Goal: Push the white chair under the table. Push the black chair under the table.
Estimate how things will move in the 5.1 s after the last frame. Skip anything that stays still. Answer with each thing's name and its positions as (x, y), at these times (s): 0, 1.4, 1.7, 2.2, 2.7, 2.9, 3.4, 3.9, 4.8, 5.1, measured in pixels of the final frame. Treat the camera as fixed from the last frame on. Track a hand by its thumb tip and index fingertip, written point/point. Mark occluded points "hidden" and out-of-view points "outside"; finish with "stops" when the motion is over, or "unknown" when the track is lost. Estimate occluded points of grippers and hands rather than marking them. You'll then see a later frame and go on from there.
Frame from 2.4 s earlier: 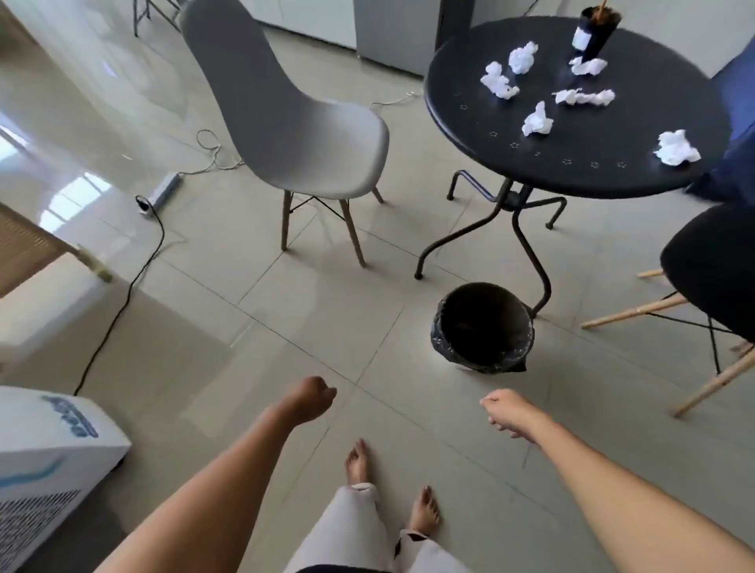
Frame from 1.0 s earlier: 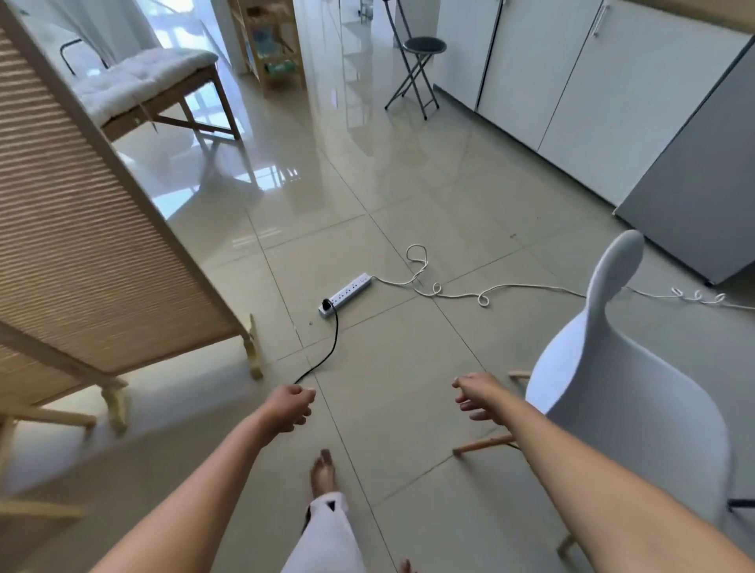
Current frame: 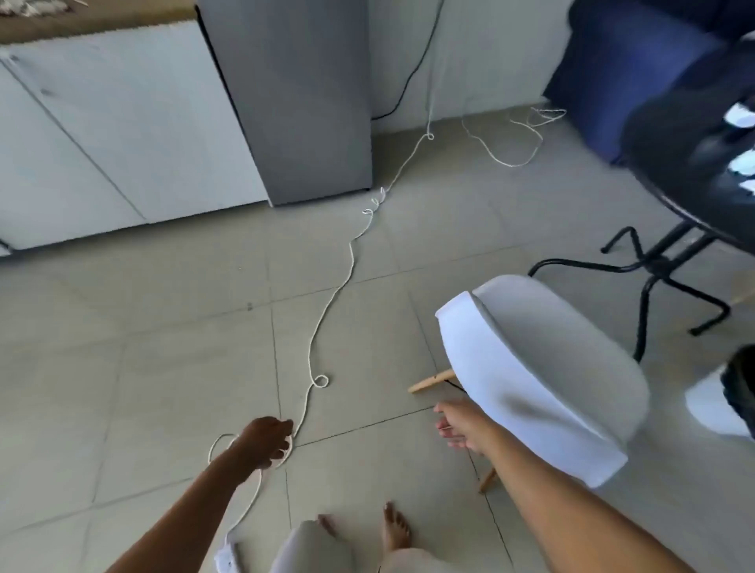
white chair with wooden legs: (543, 372) (533, 372) (531, 370) (544, 358) (576, 313) (587, 297) (605, 283) (610, 282) (588, 285) (588, 285)
left hand: (295, 425)/(290, 438) (518, 318)/(505, 316) (521, 311)/(509, 316) (527, 291)/(521, 293) (561, 229)/(561, 228) (573, 214)/(575, 209) (600, 199)/(597, 195) (610, 182)/(600, 191) (609, 325)/(598, 344) (611, 441)/(588, 448)
right hand: (443, 409)/(438, 412) (632, 403)/(615, 428) (593, 423)/(596, 420) (616, 393)/(616, 393) (638, 309)/(641, 306) (647, 287)/(650, 284) (669, 264)/(670, 264) (689, 261)/(683, 270) (696, 509)/(693, 485) outside

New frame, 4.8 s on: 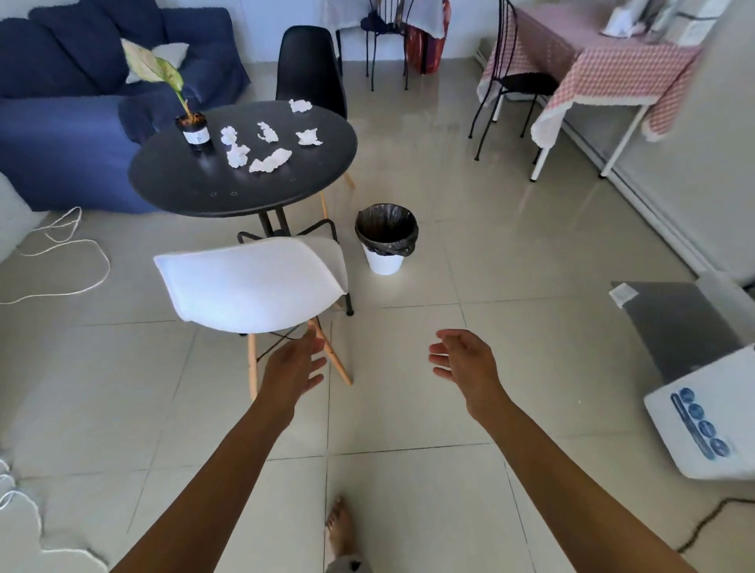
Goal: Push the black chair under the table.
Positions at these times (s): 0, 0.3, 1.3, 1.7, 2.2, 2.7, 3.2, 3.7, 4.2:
left hand: (315, 331)/(326, 342) (398, 364)/(400, 383) (470, 245)/(455, 250) (480, 184)/(467, 193) (452, 125)/(441, 134) (428, 85)/(422, 96) (382, 81)/(376, 91) (364, 79)/(368, 85) (354, 82)/(360, 89)
right hand: (447, 340)/(435, 336) (527, 386)/(512, 383) (584, 274)/(577, 282) (566, 186)/(562, 195) (531, 122)/(529, 121) (488, 83)/(488, 83) (418, 60)/(419, 60) (369, 51)/(370, 50) (318, 52)/(321, 55)

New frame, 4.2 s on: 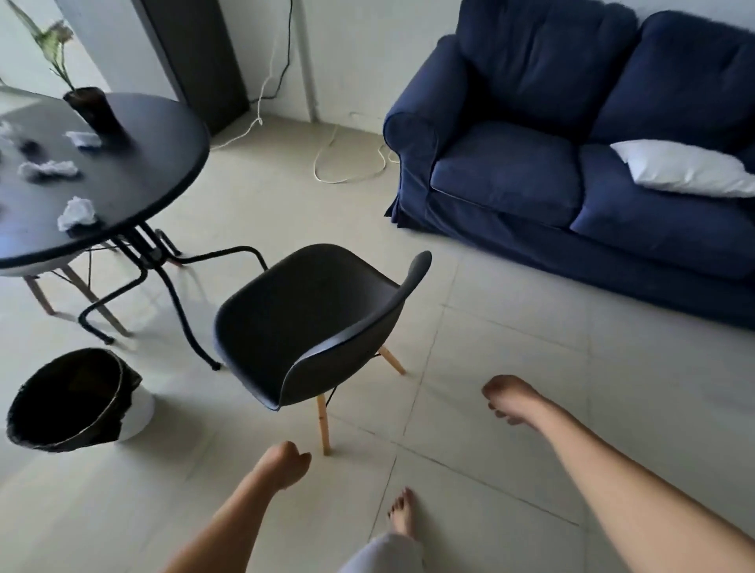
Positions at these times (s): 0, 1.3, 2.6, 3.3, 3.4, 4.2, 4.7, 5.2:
black chair with wooden legs: (319, 325) (331, 316) (310, 290) (258, 275) (250, 275) (228, 272) (228, 271) (226, 263)
left hand: (305, 453)/(292, 468) (308, 307)/(310, 339) (359, 241)/(344, 247) (280, 210)/(274, 208) (269, 209)/(263, 207) (237, 199)/(230, 204) (240, 196)/(247, 212) (337, 191)/(348, 202)
right hand: (491, 393)/(485, 401) (411, 235)/(410, 248) (385, 192)/(381, 195) (311, 166)/(312, 165) (302, 165)/(302, 165) (273, 155)/(273, 165) (302, 148)/(306, 162) (363, 150)/(357, 158)

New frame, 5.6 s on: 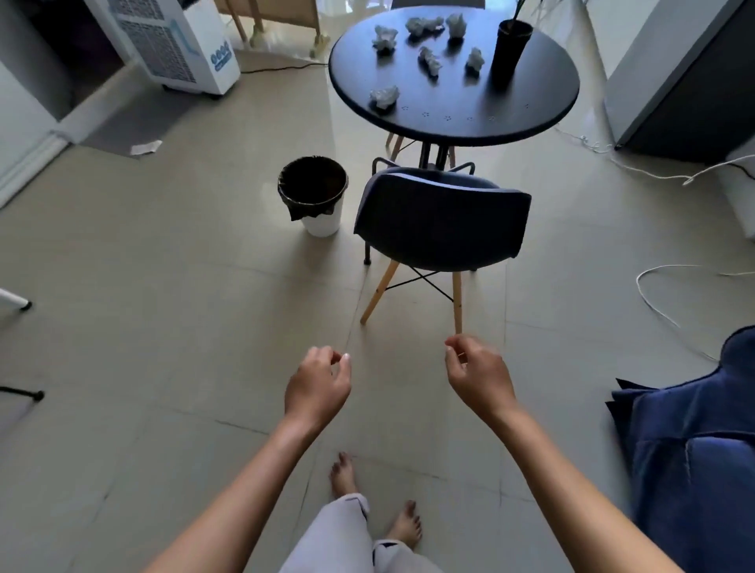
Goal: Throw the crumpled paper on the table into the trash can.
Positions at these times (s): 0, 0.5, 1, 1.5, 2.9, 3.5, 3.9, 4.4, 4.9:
crumpled white paper: (423, 25) (423, 25) (423, 25) (423, 25) (423, 25) (423, 25) (423, 25) (420, 28) (389, 6)
crumpled white paper: (385, 38) (385, 38) (385, 38) (385, 38) (385, 38) (385, 38) (385, 38) (397, 51) (364, 33)
long twisted white paper: (429, 61) (429, 61) (429, 61) (429, 61) (429, 61) (429, 61) (429, 61) (427, 66) (386, 54)
left hand: (344, 353)/(339, 363) (218, 385)/(214, 395) (115, 308)/(114, 322) (87, 192)/(87, 207) (295, 29)/(301, 38) (365, 4)/(368, 15) (408, 16)/(436, 8) (412, 26)/(423, 33) (385, 2)/(389, 11)
right hand: (451, 347)/(446, 344) (355, 356)/(361, 363) (247, 266)/(254, 276) (198, 165)/(202, 175) (304, 55)/(316, 71) (347, 10)/(366, 15) (385, 33)/(427, 28) (398, 42)/(418, 47) (365, 25)/(375, 33)

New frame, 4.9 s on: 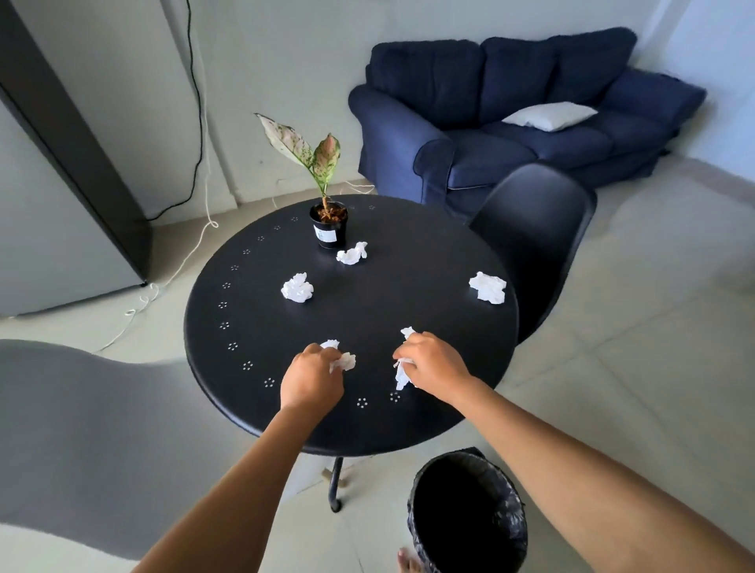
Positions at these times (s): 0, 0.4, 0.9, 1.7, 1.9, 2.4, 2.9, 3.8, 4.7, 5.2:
crumpled white paper: (339, 356) (462, 418) (493, 495) (456, 515) (461, 513) hidden hidden hidden hidden hidden
crumpled white paper: (403, 375) (525, 471) (528, 527) hidden hidden hidden hidden hidden hidden hidden
long twisted white paper: (407, 336) (539, 427) (537, 511) hidden hidden hidden hidden hidden hidden hidden
crumpled white paper ball: (297, 287) (297, 287) (297, 287) (297, 287) (297, 287) (297, 287) (297, 287) (301, 285) (391, 285) (434, 292)
small crumpled white paper: (352, 253) (352, 253) (352, 253) (352, 253) (352, 253) (352, 253) (352, 253) (352, 253) (475, 278) (487, 300)
wide crumpled white paper: (487, 287) (487, 287) (487, 287) (487, 287) (487, 287) (487, 287) (487, 287) (487, 287) (475, 273) (487, 287)
left hand: (337, 364)/(342, 357) (469, 431)/(473, 423) (494, 490)/(490, 487) (459, 518)/(461, 503) (460, 525)/(463, 507) (497, 517)/(498, 497) (515, 362)/(510, 339) (307, 284)/(306, 272) (384, 286)/(394, 286) (427, 295)/(440, 296)
right hand: (412, 360)/(397, 355) (541, 460)/(524, 446) (540, 511)/(530, 499) outside/(504, 550) outside/(509, 560) (544, 534)/(536, 502) (565, 352)/(557, 322) (360, 259)/(349, 239) (479, 268)/(478, 255) (489, 299)/(493, 292)

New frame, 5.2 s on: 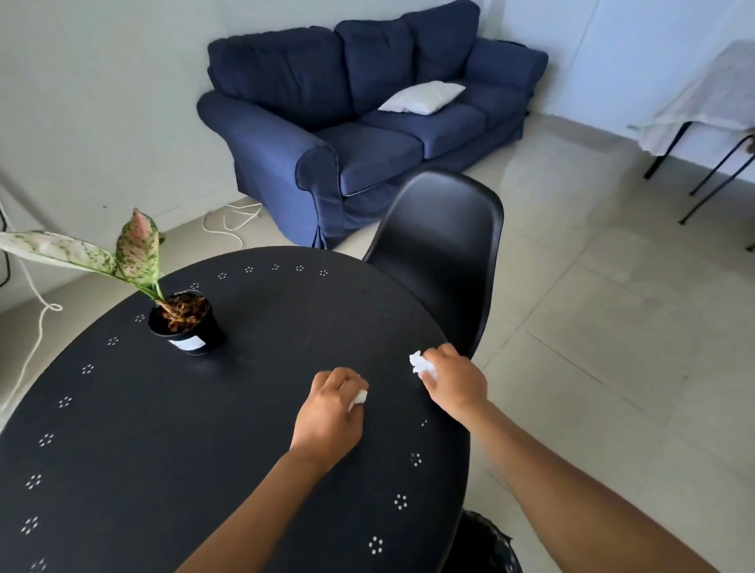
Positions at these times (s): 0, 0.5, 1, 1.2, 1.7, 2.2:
crumpled white paper ball: (357, 398) (503, 513) outside outside outside hidden
small crumpled white paper: (423, 367) (555, 492) outside outside hidden hidden
wide crumpled white paper: (420, 363) (575, 513) outside outside outside outside
left hand: (350, 405)/(366, 400) (482, 502)/(497, 480) outside outside outside outside
right hand: (425, 372)/(427, 356) (564, 506)/(554, 480) outside outside outside outside

